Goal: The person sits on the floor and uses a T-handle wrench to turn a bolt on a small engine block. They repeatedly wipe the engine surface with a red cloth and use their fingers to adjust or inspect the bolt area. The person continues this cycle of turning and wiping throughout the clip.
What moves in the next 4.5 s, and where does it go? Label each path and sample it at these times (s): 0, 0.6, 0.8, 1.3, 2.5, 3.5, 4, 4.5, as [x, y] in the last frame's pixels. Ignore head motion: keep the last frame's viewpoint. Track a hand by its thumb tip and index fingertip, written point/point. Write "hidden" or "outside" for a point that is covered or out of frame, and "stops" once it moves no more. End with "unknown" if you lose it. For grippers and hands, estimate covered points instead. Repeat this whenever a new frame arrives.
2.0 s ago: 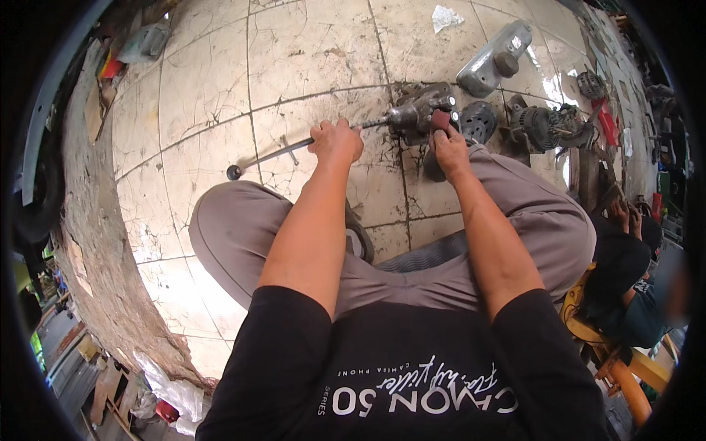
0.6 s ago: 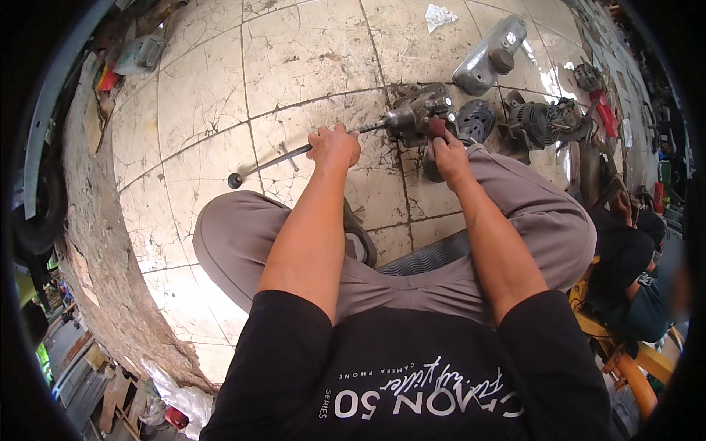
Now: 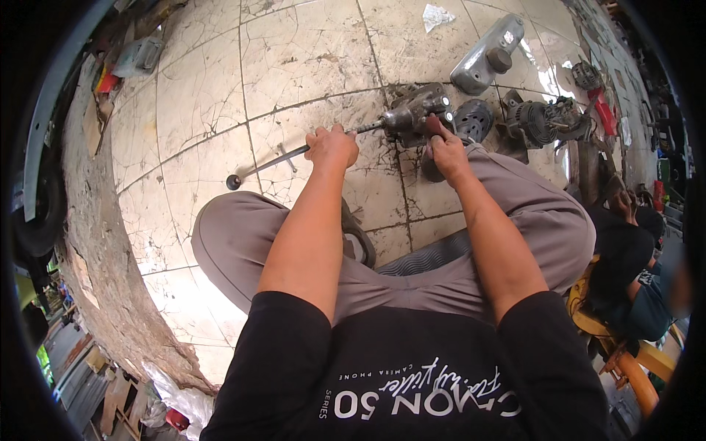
red sandpaper sheet: [434, 126] [432, 152] [432, 131] [435, 123] [432, 125] [434, 119] [438, 122] [438, 124]
right hand: [433, 134]/[423, 126] [433, 163]/[427, 160] [434, 146]/[426, 138] [430, 139]/[432, 125] [434, 140]/[433, 116] [437, 134]/[434, 111] [439, 135]/[437, 114] [440, 137]/[437, 116]

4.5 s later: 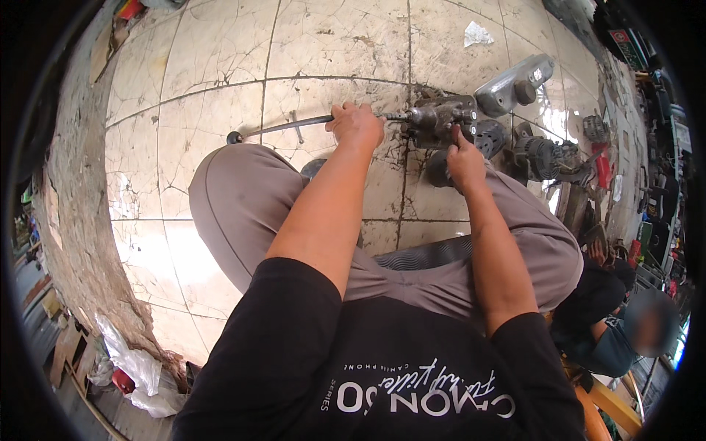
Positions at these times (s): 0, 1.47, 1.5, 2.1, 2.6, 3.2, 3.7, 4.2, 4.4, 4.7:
red sandpaper sheet: [456, 133] [455, 129] [454, 131] [455, 128] [439, 166] [462, 125] [446, 133] [462, 137] [443, 151] [443, 156]
right hand: [455, 146]/[456, 125] [455, 143]/[456, 123] [454, 143]/[455, 123] [454, 143]/[455, 124] [445, 169]/[447, 176] [455, 142]/[455, 136] [447, 154]/[445, 131] [461, 157]/[461, 139] [449, 163]/[446, 148] [444, 168]/[443, 156]

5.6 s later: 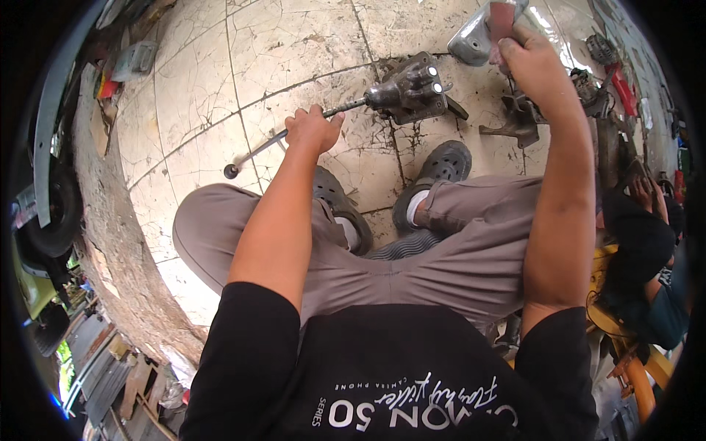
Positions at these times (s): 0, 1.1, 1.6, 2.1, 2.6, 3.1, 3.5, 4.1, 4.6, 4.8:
red sandpaper sheet: [501, 21] [525, 10] [536, 26] [525, 23] [427, 35] [388, 56] [403, 45] [434, 23] [422, 19] [427, 28]
small steel wrench: [279, 142] [279, 142] [273, 132] [267, 122] [327, 18] [344, 19] [357, 21] [359, 3] outside [365, 7]
left hand: [341, 116]/[316, 114] [269, 102]/[266, 108] [281, 151]/[270, 154] [264, 104]/[262, 119] [334, 17]/[331, 35] [373, 42]/[367, 49] [378, 37]/[373, 40] [399, 19]/[387, 16] [387, 13]/[386, 16] [405, 25]/[383, 13]
right hand: [505, 40]/[499, 42] [517, 12]/[514, 2] [534, 37]/[534, 26] [522, 36]/[515, 30] [460, 68]/[435, 36] [428, 98]/[393, 50] [449, 69]/[411, 28] [457, 31]/[442, 24] [450, 29]/[436, 20] [461, 19]/[452, 6]

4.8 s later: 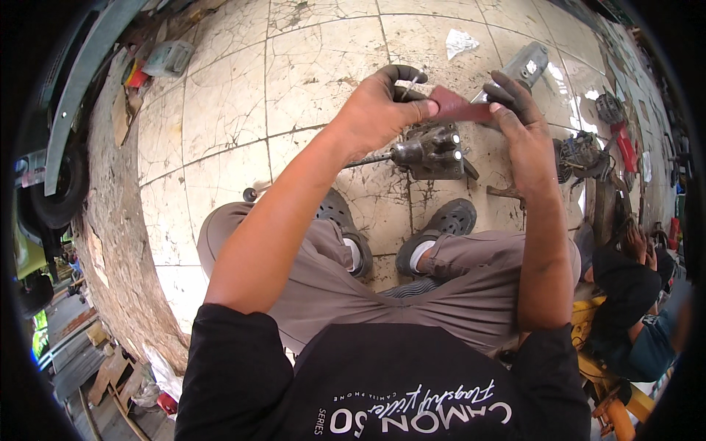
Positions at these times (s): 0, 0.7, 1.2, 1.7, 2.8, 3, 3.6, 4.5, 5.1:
red sandpaper sheet: [459, 108] [454, 139] [459, 110] [457, 123] [463, 131] [465, 132] [458, 131] [444, 128] [442, 127]
small steel wrench: [413, 84] [492, 118] [487, 125] [496, 126] hidden hidden hidden hidden hidden
left hand: [443, 108]/[422, 86] [439, 135]/[434, 110] [431, 108]/[412, 96] [445, 139]/[430, 130] [395, 163]/[387, 148] [388, 162]/[385, 155] [383, 161]/[381, 151] stops
right hand: [488, 104]/[482, 87] [496, 99]/[487, 91] [467, 127]/[465, 116] [495, 150]/[493, 121] [466, 153]/[458, 148] [470, 152]/[464, 147] [465, 148]/[465, 142] [464, 153]/[462, 145] [456, 148]/[455, 146]

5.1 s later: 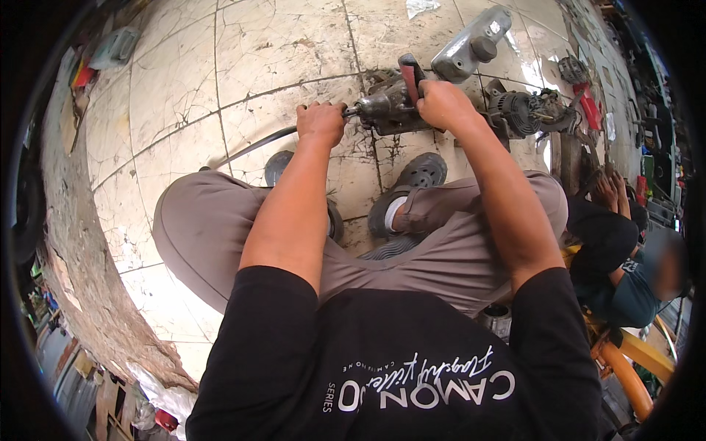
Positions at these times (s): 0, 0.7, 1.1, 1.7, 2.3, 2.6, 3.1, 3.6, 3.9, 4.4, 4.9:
red sandpaper sheet: [410, 79] [421, 76] [415, 83] [413, 95] [423, 90] [415, 94] [410, 98] [416, 94] [437, 73] [428, 81] [419, 94]
right hand: [426, 100]/[424, 97] [427, 97]/[435, 91] [425, 101]/[425, 95] [427, 99]/[422, 98] [434, 100]/[430, 95] [422, 100]/[420, 96] [422, 104]/[419, 96] [429, 104]/[424, 96] [434, 95]/[433, 86] [425, 98]/[424, 90] [426, 101]/[426, 91]

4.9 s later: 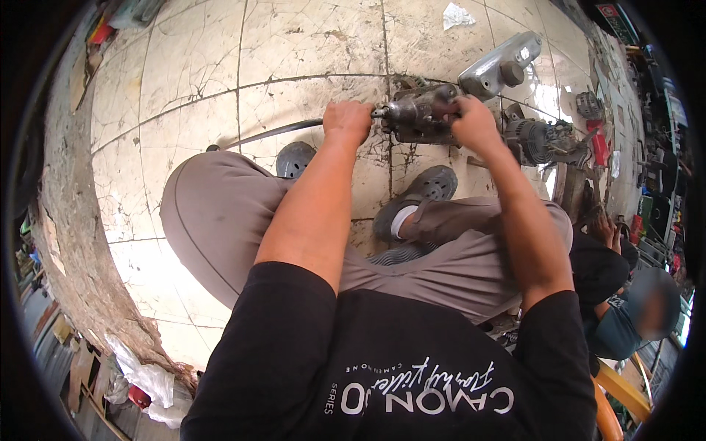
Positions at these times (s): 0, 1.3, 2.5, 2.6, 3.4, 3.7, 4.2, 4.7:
red sandpaper sheet: [446, 108] [462, 97] [401, 148] [396, 147] [379, 124] [465, 99] [404, 128] [404, 107]
metal gear housing with long shift lever: [404, 111] [402, 113] [418, 118] [414, 118] [422, 110] [407, 116] [405, 113] [398, 115]
left hand: [366, 119]/[367, 115] [367, 123]/[366, 111] [409, 133]/[394, 130] [399, 132]/[389, 130] [379, 117]/[377, 116] [345, 135]/[331, 117] [345, 134]/[331, 126] [344, 134]/[329, 126]
right hand: [452, 116]/[453, 106] [453, 109]/[450, 108] [415, 159]/[411, 156] [413, 160]/[409, 158] [408, 154]/[400, 127] [460, 117]/[468, 99] [424, 136]/[417, 119] [420, 125]/[412, 105]

